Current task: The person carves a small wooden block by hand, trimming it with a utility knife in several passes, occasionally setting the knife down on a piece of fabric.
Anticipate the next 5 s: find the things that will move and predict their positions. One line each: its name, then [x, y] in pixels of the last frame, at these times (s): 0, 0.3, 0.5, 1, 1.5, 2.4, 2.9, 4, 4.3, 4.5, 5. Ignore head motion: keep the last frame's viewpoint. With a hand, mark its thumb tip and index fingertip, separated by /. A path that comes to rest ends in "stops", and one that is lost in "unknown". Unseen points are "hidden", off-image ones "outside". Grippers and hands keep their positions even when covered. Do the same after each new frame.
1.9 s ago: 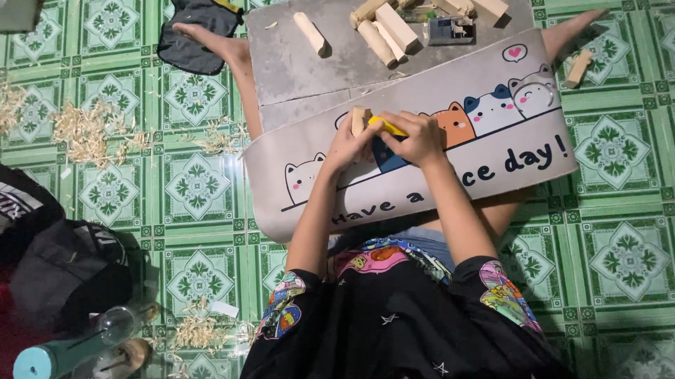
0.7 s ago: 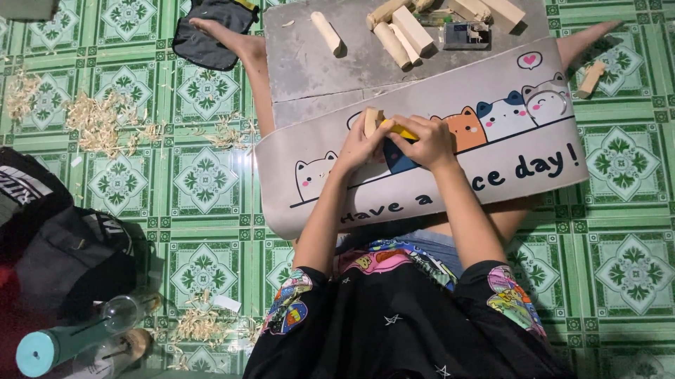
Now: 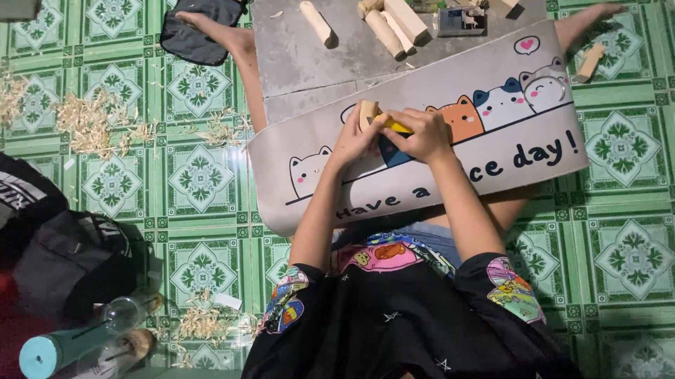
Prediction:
yellow utility knife: [398, 125] [396, 123] [397, 124] [396, 123] [395, 121] [393, 106] [391, 116] [395, 113] [397, 113] [452, 76] [398, 112]
left hand: [386, 117]/[380, 116] [386, 114]/[379, 115] [387, 117]/[379, 116] [384, 115]/[378, 116] [381, 110]/[373, 109] [342, 94]/[372, 100] [358, 93]/[375, 78] [359, 92]/[382, 83] [360, 93]/[385, 104] [355, 115]/[377, 109] [360, 91]/[379, 81]
right hand: [380, 127]/[385, 115] [382, 124]/[385, 112] [381, 125]/[384, 114] [380, 127]/[382, 113] [384, 126]/[387, 106] [386, 112]/[392, 93] [381, 118]/[389, 105] [382, 114]/[393, 102] [382, 116]/[394, 103] [445, 75]/[453, 63] [388, 112]/[396, 103]

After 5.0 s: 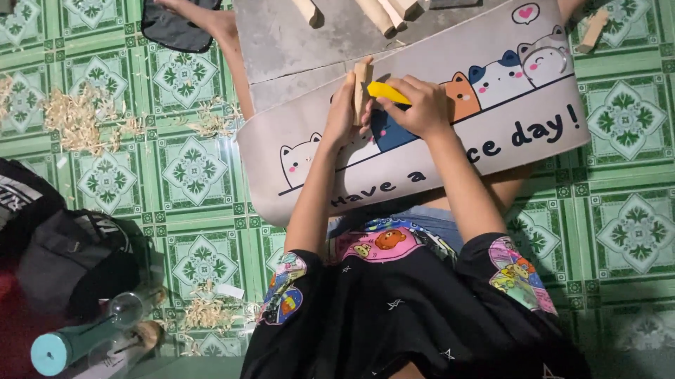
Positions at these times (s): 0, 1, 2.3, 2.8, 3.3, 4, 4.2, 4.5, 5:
small wooden block: [361, 89] [365, 92] [366, 92] [362, 97] [353, 103] [364, 95] stops
yellow utility knife: [389, 94] [424, 55] [394, 92] [433, 64] [450, 63] [389, 96] [391, 96] [390, 95] [393, 91]
left hand: [347, 73]/[368, 59] [349, 80]/[378, 88] [352, 82]/[374, 67] [347, 86]/[371, 95] [344, 83]/[372, 81] [348, 80]/[370, 73] [349, 82]/[369, 68] stops
right hand: [379, 95]/[387, 83] [418, 56]/[427, 40] [379, 91]/[391, 82] [421, 62]/[432, 48] [440, 63]/[434, 56] [375, 103]/[388, 85] [376, 102]/[390, 84] [376, 101]/[392, 85] [379, 97]/[392, 84]

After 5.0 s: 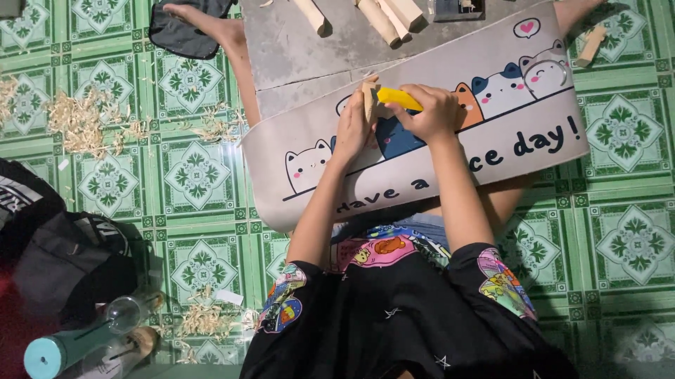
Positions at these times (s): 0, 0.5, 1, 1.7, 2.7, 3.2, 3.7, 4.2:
small wooden block: [369, 101] [369, 101] [369, 103] [367, 109] [377, 116] [360, 110] [364, 104] [369, 102]
yellow utility knife: [399, 98] [400, 97] [409, 83] [401, 104] [404, 72] [470, 61] [433, 105] [404, 107]
left hand: [356, 93]/[372, 78] [354, 93]/[371, 79] [353, 95]/[378, 101] [352, 98]/[372, 105] [365, 104]/[382, 98] [348, 88]/[372, 85] [363, 89]/[372, 88] [365, 96]/[375, 85]
right hand: [385, 104]/[399, 92] [386, 102]/[402, 94] [410, 94]/[417, 87] [398, 91]/[421, 112] [428, 65]/[422, 96] [449, 71]/[447, 77] [425, 109]/[432, 96] [401, 113]/[403, 101]

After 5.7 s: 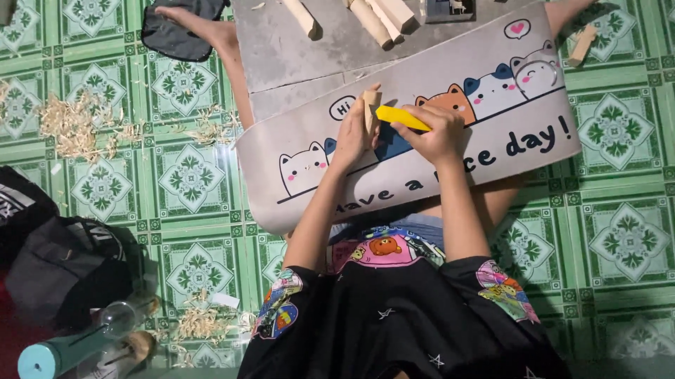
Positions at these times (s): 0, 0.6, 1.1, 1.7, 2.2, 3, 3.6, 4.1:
yellow utility knife: [402, 118] [402, 118] [402, 116] [433, 83] [426, 98] stops
left hand: [357, 98]/[378, 84] [357, 97]/[377, 84] [357, 97]/[380, 88] [375, 107]/[384, 117] [354, 98]/[373, 94] [355, 98]/[375, 93] [361, 96]/[379, 93] [362, 95]/[381, 94]
right hand: [393, 119]/[403, 108] [392, 123]/[402, 109] [393, 121]/[403, 108] [420, 86]/[440, 80] [379, 243]/[384, 189] [502, 190]/[485, 214] [575, 106]/[535, 133] [524, 102]/[480, 131]

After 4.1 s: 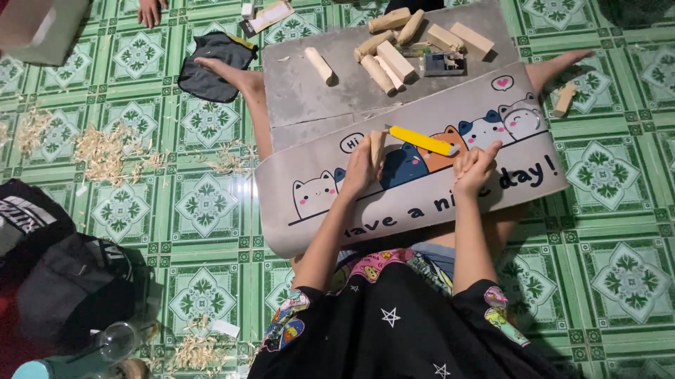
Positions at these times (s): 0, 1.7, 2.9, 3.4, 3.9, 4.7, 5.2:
left hand: [366, 137]/[382, 138] [367, 139]/[380, 134] [367, 142]/[381, 136] [366, 142]/[380, 136] [369, 141]/[382, 153] [368, 144]/[383, 140] [374, 146]/[379, 137]
right hand: [505, 146]/[470, 171] outside [451, 350]/[467, 346] [450, 361]/[468, 354] outside/[490, 373] [406, 309]/[421, 312] [407, 202]/[423, 217]

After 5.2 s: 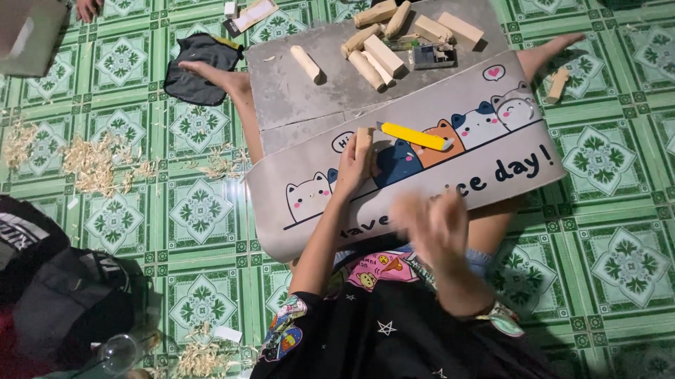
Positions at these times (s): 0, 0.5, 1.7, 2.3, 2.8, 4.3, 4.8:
yellow utility knife: [415, 137] [406, 127] [383, 149] [380, 148] [383, 150] [421, 139] [421, 139]
left hand: [365, 138]/[370, 129] [353, 133]/[364, 133] [348, 136]/[361, 136] [340, 133]/[357, 138] [343, 134]/[355, 128] [354, 133]/[362, 126] [354, 132]/[362, 125]
right hand: [399, 194]/[415, 208] [404, 134]/[414, 122] [363, 186]/[378, 121] [367, 174]/[370, 137] [378, 156]/[375, 138] [462, 115]/[443, 134] [466, 120]/[443, 148]

